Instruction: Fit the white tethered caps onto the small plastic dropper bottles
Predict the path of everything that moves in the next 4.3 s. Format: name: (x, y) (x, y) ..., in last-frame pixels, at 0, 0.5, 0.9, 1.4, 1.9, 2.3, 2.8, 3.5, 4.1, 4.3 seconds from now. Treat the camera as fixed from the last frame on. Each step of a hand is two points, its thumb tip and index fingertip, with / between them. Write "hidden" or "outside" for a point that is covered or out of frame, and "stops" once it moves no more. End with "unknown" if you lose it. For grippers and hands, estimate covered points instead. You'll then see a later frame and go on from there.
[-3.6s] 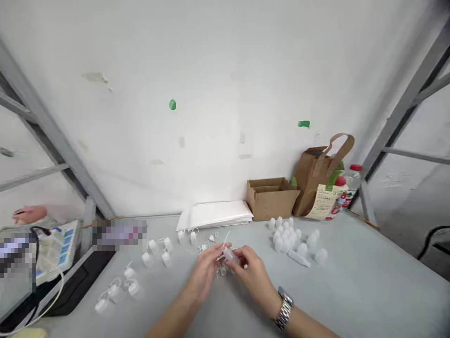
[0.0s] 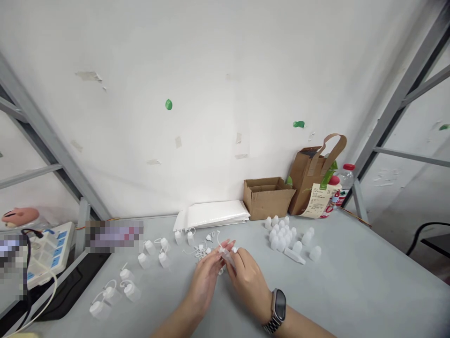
right hand: (231, 259)/(227, 265) (225, 259)/(227, 260) (223, 259)/(225, 261) (225, 263)/(226, 265) (228, 261)/(224, 257) (225, 265)/(224, 265) (225, 267)/(224, 269) (219, 263)/(224, 265) (223, 265)/(221, 270) (226, 260)/(219, 269)

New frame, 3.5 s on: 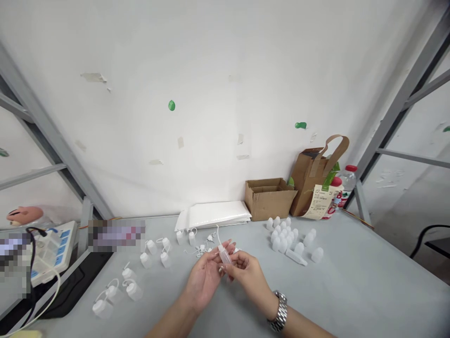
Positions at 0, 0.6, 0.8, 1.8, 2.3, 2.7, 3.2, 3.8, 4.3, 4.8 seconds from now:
small translucent dropper bottle: (225, 258) (224, 258) (225, 258) (239, 236) (232, 247) (230, 254) (230, 256) (228, 257) stops
white tethered cap: (221, 249) (221, 249) (223, 247) (238, 227) (227, 240) (220, 249) stops
left hand: (217, 251)/(229, 242) (219, 250)/(227, 244) (219, 249)/(226, 243) (212, 270)/(216, 267) (217, 245)/(216, 244) (222, 251)/(219, 247) (223, 251)/(219, 245) (219, 247)/(218, 240) stops
right hand: (220, 263)/(225, 266) (224, 266)/(222, 270) (228, 261)/(221, 270) (240, 241)/(234, 241) (233, 252)/(234, 252) (230, 261)/(230, 259) (233, 259)/(229, 255) (230, 249)/(229, 269) (233, 246)/(230, 266) (229, 254)/(229, 266)

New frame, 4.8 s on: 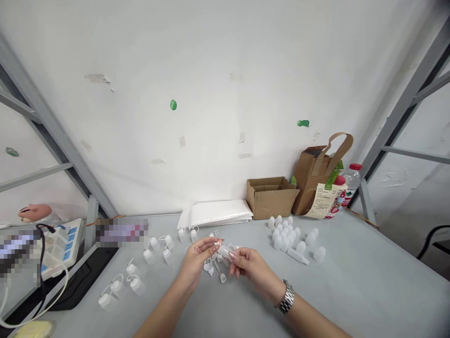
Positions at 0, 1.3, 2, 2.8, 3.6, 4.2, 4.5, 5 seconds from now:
left hand: (219, 245)/(219, 241) (217, 241)/(218, 240) (222, 248)/(221, 254) (220, 245)/(224, 243) (207, 236)/(210, 235) (213, 239)/(216, 239) (213, 241)/(215, 238) (214, 239)/(219, 241)
right hand: (230, 252)/(230, 264) (234, 245)/(231, 266) (234, 248)/(236, 255) (227, 257)/(227, 271) (227, 261)/(227, 258) (226, 263)/(226, 263) stops

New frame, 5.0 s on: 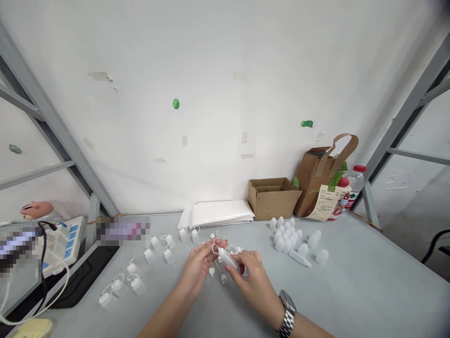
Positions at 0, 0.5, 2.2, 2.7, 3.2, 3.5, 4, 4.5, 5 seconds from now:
small translucent dropper bottle: (229, 260) (230, 259) (156, 273) (153, 274) stops
white tethered cap: (221, 252) (222, 250) (155, 268) (150, 270) stops
left hand: (215, 239)/(220, 242) (214, 238)/(222, 240) (236, 253)/(236, 240) (223, 250)/(223, 241) (213, 243)/(216, 235) (217, 245)/(218, 247) (215, 245)/(212, 239) (214, 245)/(211, 240) (207, 247)/(207, 244)
right hand: (229, 265)/(229, 265) (228, 263)/(229, 265) (161, 279)/(159, 281) (211, 267)/(205, 264) (253, 246)/(249, 239) (249, 252)/(244, 246) (249, 246)/(248, 239) (280, 252)/(276, 247) (302, 265)/(294, 262)

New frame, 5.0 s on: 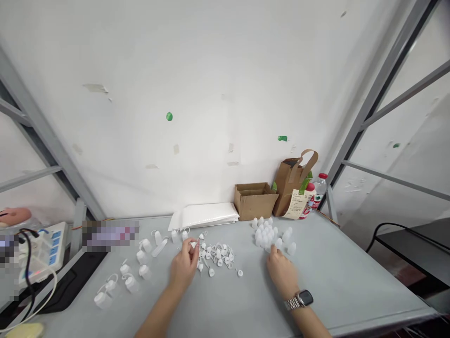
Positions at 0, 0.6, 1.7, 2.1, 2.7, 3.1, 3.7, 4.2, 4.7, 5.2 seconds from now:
small translucent dropper bottle: (278, 253) (252, 250) (217, 245) (215, 246) (220, 241) (220, 238) (219, 247) stops
white tethered cap: (193, 244) (194, 257) (208, 239) (210, 239) (216, 235) (217, 232) (215, 241) stops
left hand: (196, 245)/(196, 243) (195, 259)/(197, 260) (207, 237)/(208, 240) (207, 240)/(210, 236) (214, 233)/(218, 230) (216, 233)/(219, 229) (214, 240)/(219, 236) stops
right hand: (276, 256)/(270, 254) (246, 254)/(246, 253) (219, 248)/(216, 242) (218, 251)/(216, 248) (225, 245)/(221, 244) (225, 245)/(222, 244) (222, 252)/(219, 251) (223, 250)/(220, 251) (223, 250)/(219, 255) (222, 250)/(218, 248)

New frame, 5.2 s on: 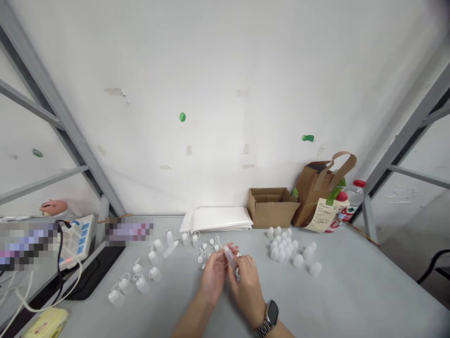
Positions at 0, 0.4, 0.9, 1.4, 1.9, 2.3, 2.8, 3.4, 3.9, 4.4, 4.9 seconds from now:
right hand: (232, 263)/(228, 260) (233, 264)/(228, 258) (233, 266)/(227, 264) (227, 260)/(229, 268) (232, 258)/(230, 268) (232, 259)/(225, 261) (229, 259)/(225, 270) (226, 259)/(225, 260) (226, 261)/(228, 262) stops

